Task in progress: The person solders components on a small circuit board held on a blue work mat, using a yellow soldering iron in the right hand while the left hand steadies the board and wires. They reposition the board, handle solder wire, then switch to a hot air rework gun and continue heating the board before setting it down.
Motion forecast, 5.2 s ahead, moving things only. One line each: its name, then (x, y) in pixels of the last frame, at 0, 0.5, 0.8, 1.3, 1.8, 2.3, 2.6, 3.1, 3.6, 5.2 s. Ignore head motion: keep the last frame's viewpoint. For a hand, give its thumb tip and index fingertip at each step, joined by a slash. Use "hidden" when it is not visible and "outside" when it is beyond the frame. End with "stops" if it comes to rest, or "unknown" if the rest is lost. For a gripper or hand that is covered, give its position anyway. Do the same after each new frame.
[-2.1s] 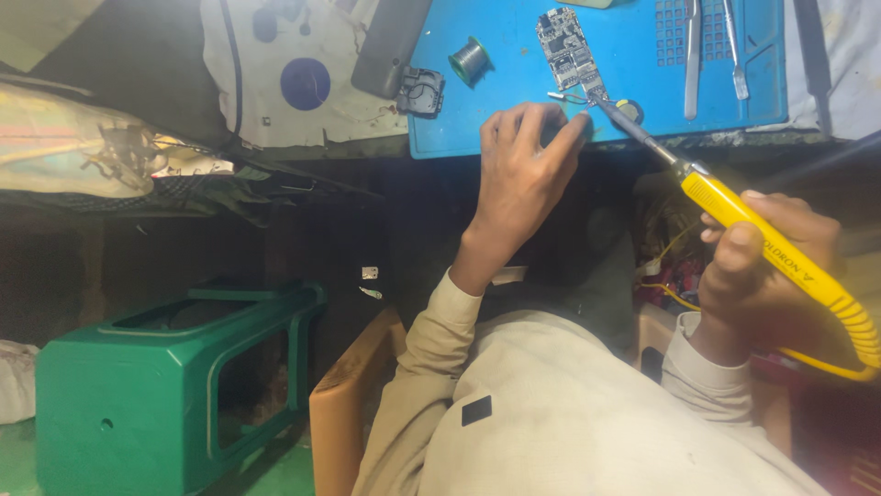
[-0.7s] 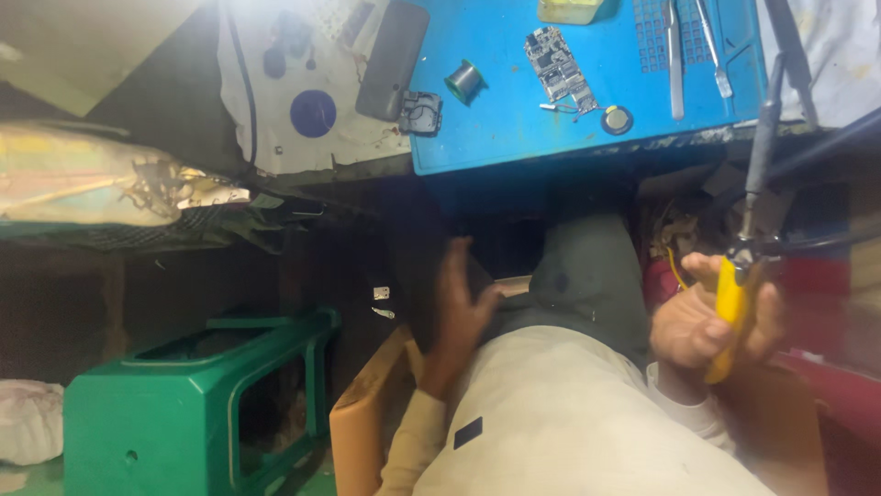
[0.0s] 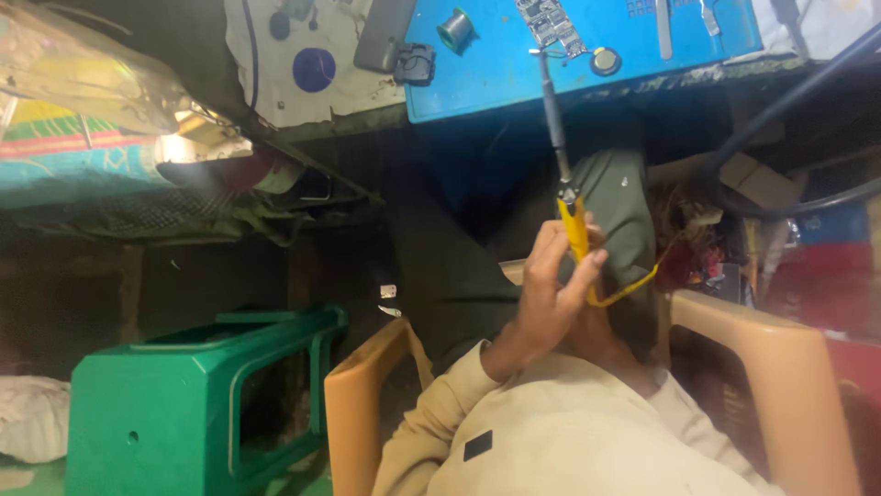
yellow soldering iron: (571, 214) (599, 216) (619, 229) (640, 200) (661, 211) outside hidden hidden hidden hidden
left hand: (595, 259)/(596, 236) (599, 249)/(613, 247) (615, 266)/(632, 254) (647, 251)/(649, 242) (661, 259)/(668, 234) (708, 239)/(744, 201) (697, 246)/(730, 208) (688, 265)/(721, 224) (682, 256)/(713, 216) (685, 291)/(716, 259)
right hand: (540, 289)/(554, 244) (575, 365)/(565, 355) (606, 313)/(601, 316) (595, 317)/(606, 307) (637, 290)/(680, 284) outside outside outside outside outside

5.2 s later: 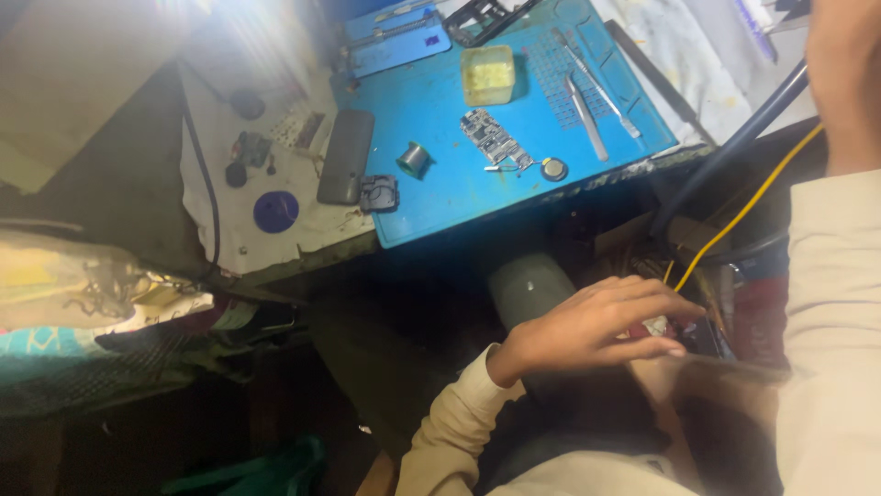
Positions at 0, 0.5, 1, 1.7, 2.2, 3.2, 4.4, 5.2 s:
small circuit board: (494, 141) (494, 141) (494, 141) (491, 150) (496, 151) (520, 177) stops
hot air rework gun: hidden (661, 163) (664, 235) (690, 234) (691, 242) (658, 254) (531, 297) (546, 303)
metal tweezers: (586, 118) (586, 118) (586, 118) (586, 118) (586, 118) (586, 118) (586, 118) (585, 235)
left hand: (676, 358)/(693, 320) (636, 281)/(628, 232) (635, 287)/(644, 254) (453, 144)/(490, 129) (471, 164)/(478, 131) (513, 214)/(510, 193) (600, 339)/(588, 312) (585, 349)/(594, 322)
right hand: (769, 17)/outside (639, 254)/(687, 239) (640, 286)/(663, 258) (655, 287)/(661, 277) (658, 292)/(666, 273) (638, 299)/(653, 281) (613, 151)/(622, 137) (599, 249)/(600, 232)

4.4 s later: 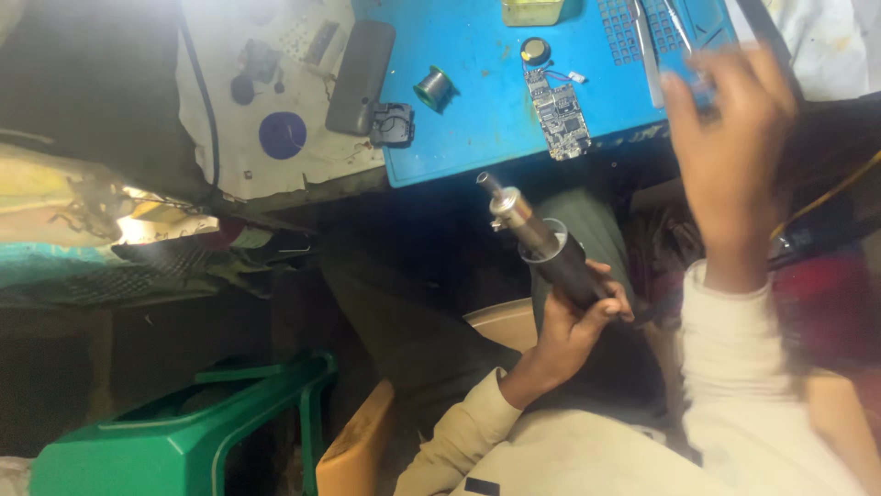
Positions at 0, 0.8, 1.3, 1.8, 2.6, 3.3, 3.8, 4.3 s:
small circuit board: (557, 114) (557, 114) (567, 119) (603, 122) (667, 213) (607, 167) (578, 150) (613, 165)
hot air rework gun: (551, 251) (565, 259) (556, 254) (548, 246) (466, 195) (476, 175) (474, 164) (459, 167)
metal tweezers: (647, 52) (621, 193) (613, 171) (635, 222) (701, 325) (631, 275) (603, 240) (652, 261)
blue silicone work mat: (551, 72) (551, 72) (551, 72) (551, 72) (559, 74) (552, 53) (555, 39) (555, 40)
left hand: (616, 302)/(609, 273) (598, 311)/(613, 285) (591, 301)/(605, 276) (591, 290)/(599, 272) (548, 217)/(548, 206) (561, 204)/(564, 183) (559, 198)/(561, 182) (546, 199)/(548, 179)
right hand: (673, 96)/(688, 79) (634, 209)/(638, 190) (591, 174)/(608, 138) (632, 170)/(621, 163) (699, 263)/(687, 259) (627, 223)/(621, 214) (586, 203)/(587, 185) (633, 204)/(627, 199)

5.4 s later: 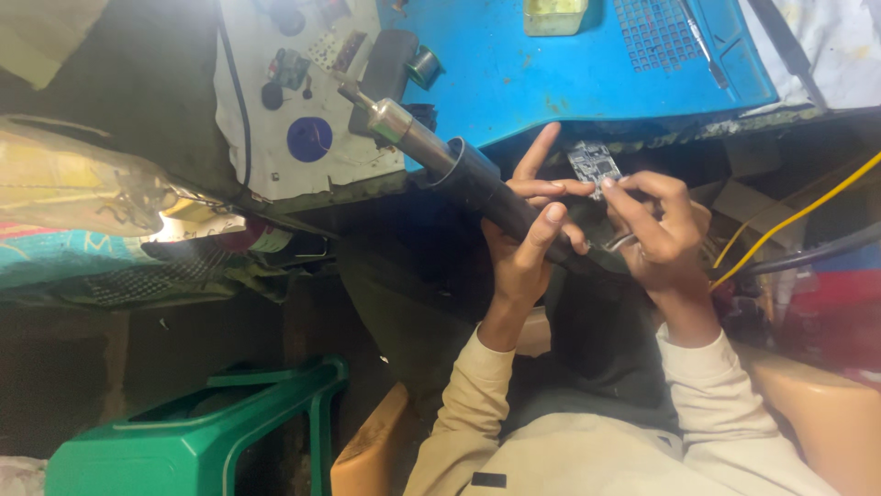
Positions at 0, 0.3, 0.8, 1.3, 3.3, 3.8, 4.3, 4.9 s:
hot air rework gun: (468, 176) (462, 181) (468, 194) (467, 216) (702, 270) (660, 271) (725, 267) (709, 262)
metal tweezers: (619, 241) (608, 243) (598, 240) (602, 216) hidden hidden hidden hidden
blue silicone work mat: (575, 58) (573, 62) (573, 64) (579, 110) stops
left hand: (557, 207)/(556, 190) (554, 211)/(554, 194) (554, 220)/(553, 208) (545, 233)/(544, 223) unknown
right hand: (612, 201)/(606, 184) (606, 204)/(596, 184) (595, 197)/(585, 178) (589, 177)/(590, 159) (709, 350)/(695, 315) (675, 347)/(671, 314) (716, 350)/(717, 313) (710, 345)/(707, 313)

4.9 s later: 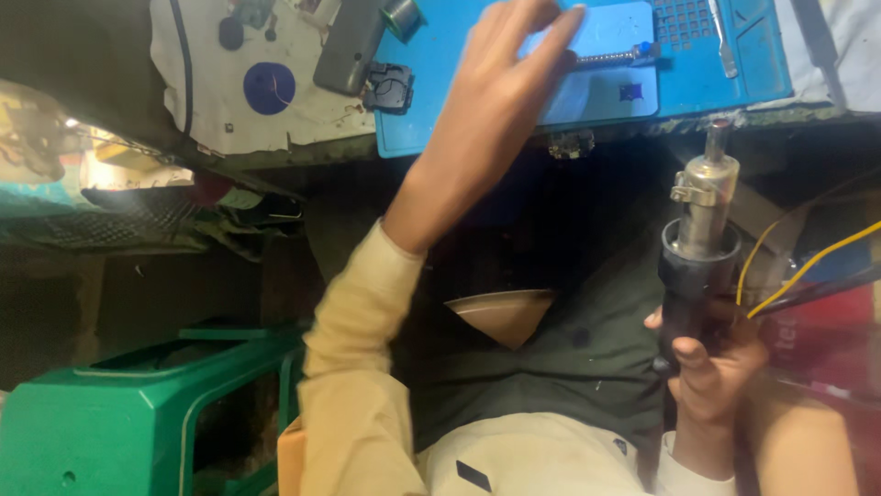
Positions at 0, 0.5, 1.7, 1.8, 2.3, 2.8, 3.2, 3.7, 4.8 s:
hot air rework gun: (695, 262) (579, 304) (533, 264) (548, 277) (520, 287) (540, 297) (557, 274) (558, 272) (567, 329)
metal tweezers: hidden (657, 371) (705, 284) (688, 281) (571, 282) (577, 278) (588, 266) (593, 265) (637, 374)
blue PCB holder with metal clamp: (585, 65) (572, 81) stops
left hand: (552, 83)/(565, 45) (580, 340)/(585, 309) (564, 289)/(556, 273) (573, 302)/(563, 282) (557, 294)/(553, 298) (569, 302)/(564, 288) (577, 291)/(572, 273) (580, 287)/(575, 269) (567, 375)/(581, 336)
right hand: (682, 347)/(686, 313) (649, 372)/(628, 349) (707, 291)/(696, 276) (679, 284)/(671, 280) (554, 281)/(544, 283) (565, 280)/(552, 272) (569, 271)/(558, 264) (572, 272)/(560, 264) (614, 358)/(626, 352)

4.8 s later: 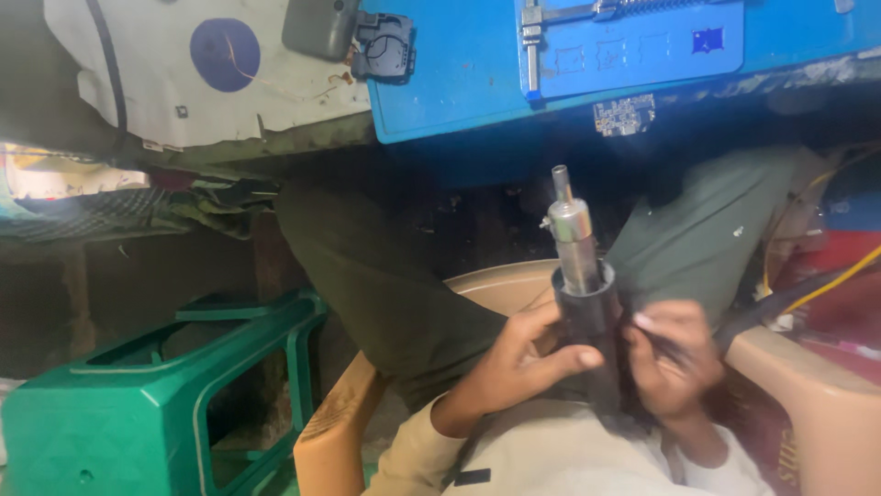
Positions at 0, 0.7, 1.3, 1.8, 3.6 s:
hot air rework gun: (588, 303) (858, 289) (799, 231) (809, 224) (559, 255)
left hand: (592, 358)/(606, 315) (811, 402)/(809, 412) (822, 350)/(845, 358) (833, 336)/(860, 348) (573, 298)/(582, 295)
right hand: (636, 328)/(649, 321) (795, 395)/(752, 397) (765, 386)/(739, 388) (756, 384)/(745, 378) unknown

